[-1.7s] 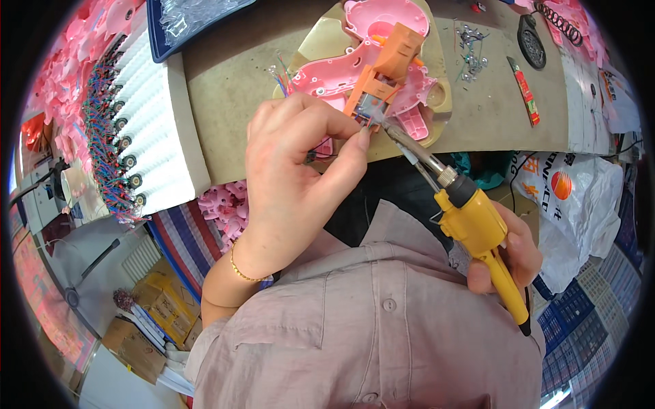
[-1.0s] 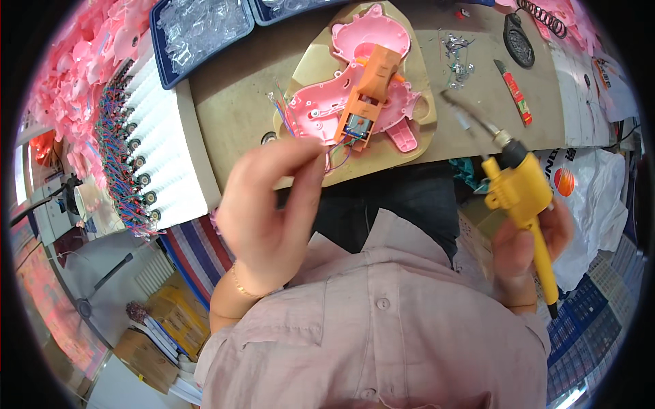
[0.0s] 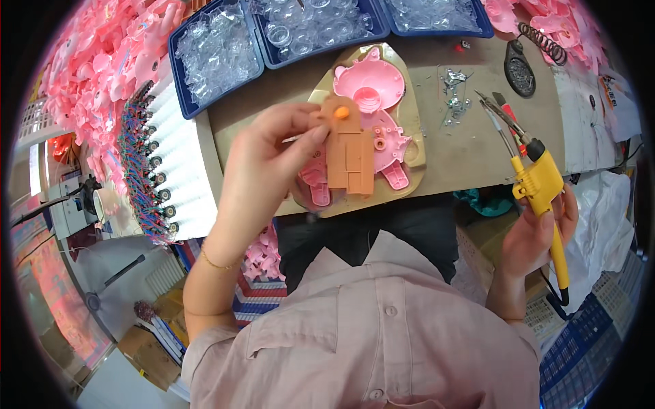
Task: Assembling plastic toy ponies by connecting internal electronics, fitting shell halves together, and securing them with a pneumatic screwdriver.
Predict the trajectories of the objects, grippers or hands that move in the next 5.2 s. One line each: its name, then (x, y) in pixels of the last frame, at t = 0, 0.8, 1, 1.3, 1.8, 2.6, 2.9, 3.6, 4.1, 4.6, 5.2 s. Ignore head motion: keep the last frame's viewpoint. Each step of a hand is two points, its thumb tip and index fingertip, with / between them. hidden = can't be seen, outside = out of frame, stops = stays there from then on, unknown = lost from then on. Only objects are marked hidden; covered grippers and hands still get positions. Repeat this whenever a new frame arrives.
yellow soldering iron: (539, 179) (469, 211) (461, 208) (456, 220) (510, 192) (577, 89) stops
orange gearbox module: (346, 146) (350, 138) (350, 138) (350, 138) (350, 138) (350, 138) (340, 154) (387, 103) hidden hidden (375, 171)
left hand: (324, 136)/(327, 126) (356, 154)/(347, 154) (356, 153)/(347, 153) (357, 152)/(347, 155) (357, 147)/(344, 144) (251, 189)/(255, 187) (304, 200)/(295, 192) (272, 132)/(279, 112) (306, 176)/(298, 155) (300, 178)/(291, 164) (314, 198)/(312, 165)
right hand: (547, 215)/(564, 183) (479, 275)/(516, 208) (462, 275)/(502, 220) (469, 278)/(500, 225) (513, 245)/(544, 195) (505, 144)/(501, 134) (336, 119)/(332, 109) (441, 88)/(444, 76) (323, 171)/(302, 152) (336, 168)/(331, 155) (321, 159)/(312, 134)

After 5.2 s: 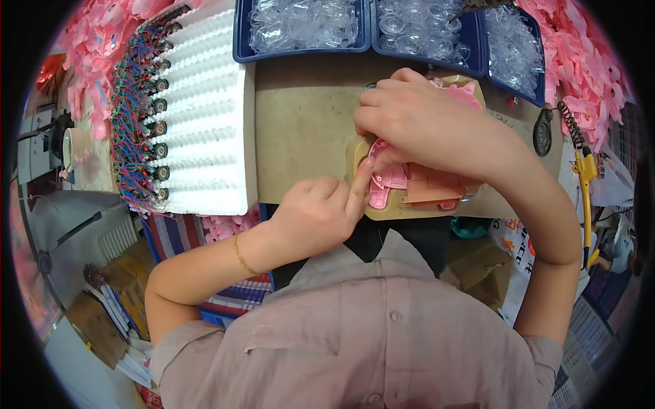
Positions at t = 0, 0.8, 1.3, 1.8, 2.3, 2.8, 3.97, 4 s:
orange gearbox module: (435, 186) (432, 176) (430, 175) (432, 180) (416, 207) stops
left hand: (354, 194)/(370, 161) (403, 127)/(402, 111) (374, 162)/(351, 130) (398, 124)/(389, 106) (411, 129)/(404, 120) (433, 100)/(431, 98) (419, 144)/(431, 98) (418, 142)/(430, 106)
right hand: (382, 159)/(379, 131) (470, 167)/(471, 151) (466, 167)/(464, 154) (462, 167)/(463, 163) (460, 114)/(458, 100) (455, 105)/(456, 91) (472, 177)/(470, 166) (465, 176)/(463, 167)

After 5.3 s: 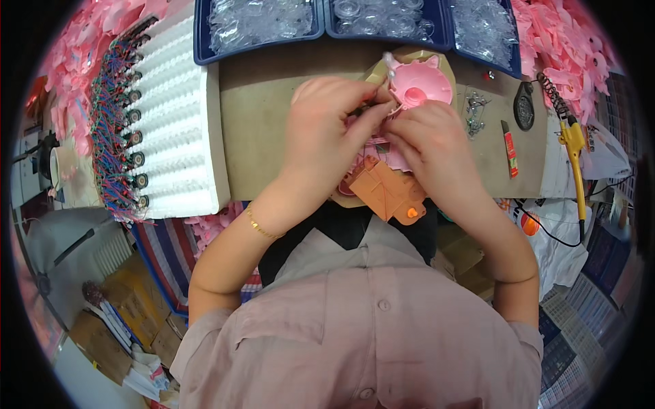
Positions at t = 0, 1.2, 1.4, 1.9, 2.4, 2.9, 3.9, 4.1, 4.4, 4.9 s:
orange gearbox module: (389, 191) (389, 156) (385, 153) (383, 150) (381, 149) (417, 140) (402, 141) stops
small round speaker with wire harness: hidden (324, 94) (324, 94) (324, 94) (324, 94) (324, 94) (372, 77) (372, 77) (424, 85) (412, 102)
left hand: (384, 110)/(376, 100) (327, 171)/(330, 150) (329, 180)/(344, 157) (324, 189)/(344, 163) (325, 189)/(341, 163) (387, 161)/(404, 127) (363, 142)/(377, 124) (364, 143)/(383, 127) (354, 125)/(358, 115) (369, 124)/(365, 119)
right hand: (398, 143)/(397, 129) (420, 169)/(396, 124) (417, 174)/(395, 126) (419, 177)/(389, 120) (418, 176)/(389, 120) (431, 168)/(437, 122) (442, 113)/(430, 98) (376, 77)/(367, 57) (412, 95)/(415, 81) (420, 106)/(422, 94)

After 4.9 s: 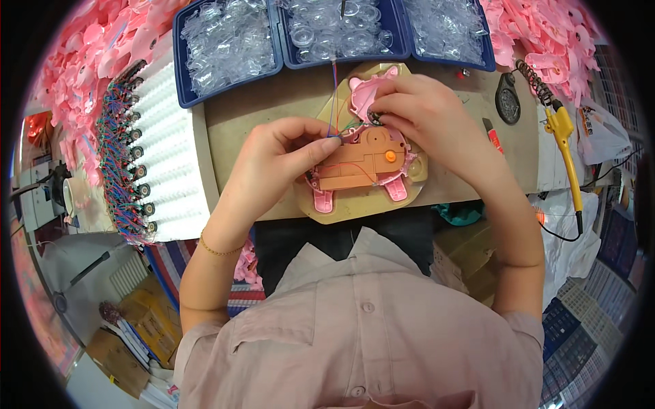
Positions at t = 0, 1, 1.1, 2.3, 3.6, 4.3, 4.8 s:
left hand: (333, 145)/(332, 139) (344, 187)/(350, 168) (343, 190)/(350, 170) (358, 192)/(368, 169) (359, 196)/(376, 179) (358, 199)/(379, 177) (360, 207)/(382, 179)
right hand: (387, 118)/(386, 106) (395, 175)/(394, 150) (400, 178)/(399, 148) (407, 214)/(415, 209) (430, 193)/(434, 187) (416, 154)/(411, 141) (417, 163)/(418, 152)

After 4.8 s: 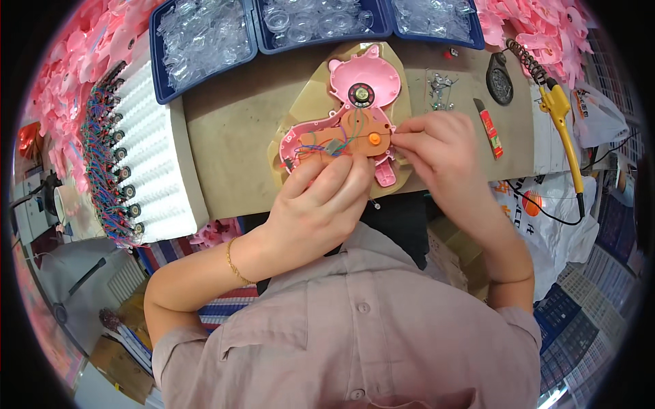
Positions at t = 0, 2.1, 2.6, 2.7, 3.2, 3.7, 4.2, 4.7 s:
pink pony shell half with blue leg linkage: hidden hidden (274, 138) (282, 110) (177, 151) (249, 117) (298, 126) (301, 127)
right hand: (405, 144)/(405, 132) (406, 164)/(417, 142) (433, 94)/(380, 75) (451, 88)/(391, 64) (394, 180)/(377, 155) (343, 196)/(344, 183) (331, 160)/(323, 149) (331, 164)/(330, 154)

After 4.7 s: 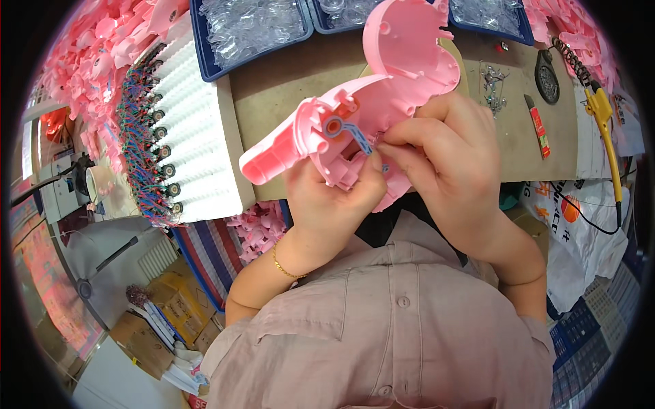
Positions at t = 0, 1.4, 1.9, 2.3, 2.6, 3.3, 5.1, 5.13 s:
pink pony shell half with blue leg linkage: (363, 110) (364, 111) (375, 98) (463, 142) (435, 96) (436, 96) (415, 105) (419, 108)
left hand: (377, 159)/(365, 130) (376, 157)/(362, 121) (371, 151)/(369, 117) (390, 132)/(425, 101) (387, 146)/(384, 124) (391, 185)/(408, 145) (400, 167)/(437, 106) (400, 164)/(434, 104)
right hand: (394, 150)/(396, 139) (394, 150)/(403, 145) (449, 121)/(449, 104) (441, 145)/(399, 81) (441, 122)/(405, 90) (445, 116)/(402, 78) (444, 167)/(436, 188) (435, 170)/(427, 191)

